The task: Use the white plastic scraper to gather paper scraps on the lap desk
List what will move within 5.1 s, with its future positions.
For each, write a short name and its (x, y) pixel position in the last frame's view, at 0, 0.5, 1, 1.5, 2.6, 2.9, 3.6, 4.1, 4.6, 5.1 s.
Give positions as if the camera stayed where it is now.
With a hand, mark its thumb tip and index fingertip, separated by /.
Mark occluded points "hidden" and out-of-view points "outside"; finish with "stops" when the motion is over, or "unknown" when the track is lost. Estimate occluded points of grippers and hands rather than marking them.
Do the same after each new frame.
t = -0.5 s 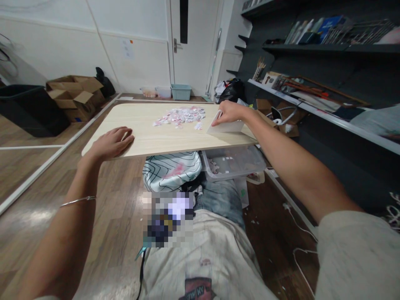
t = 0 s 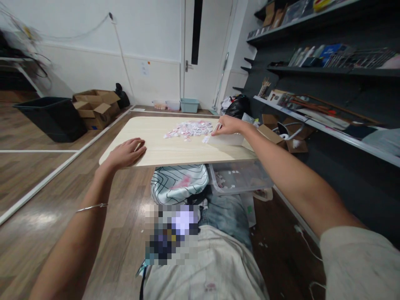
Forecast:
white plastic scraper: (226, 137) (227, 140) (225, 135) (228, 141) (230, 142) (226, 143) (227, 145) (235, 147) (223, 145) (223, 146)
right hand: (210, 136)/(220, 134) (214, 144)/(224, 140) (208, 137)/(219, 134) (214, 142)/(225, 140) (213, 138)/(226, 136) (209, 139)/(222, 135) (208, 142)/(219, 140) (223, 151)/(233, 149) (206, 146)/(215, 141) (211, 148)/(213, 142)

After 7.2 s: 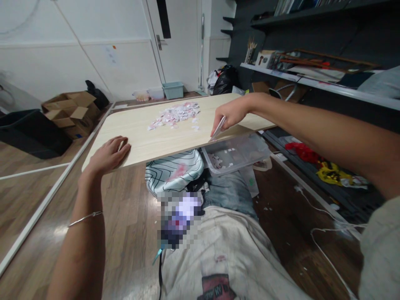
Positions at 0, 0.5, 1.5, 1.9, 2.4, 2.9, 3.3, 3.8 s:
left hand: (129, 145)/(127, 140) (129, 145)/(128, 141) (128, 145)/(127, 140) (128, 145)/(125, 140) (128, 144)/(126, 141) (128, 145)/(126, 141) (125, 168)/(130, 168) (178, 214)/(170, 220)
right hand: (220, 136)/(211, 134) (224, 140)/(217, 138) (216, 131)/(212, 127) (213, 131)/(212, 125) (219, 126)/(214, 123) stops

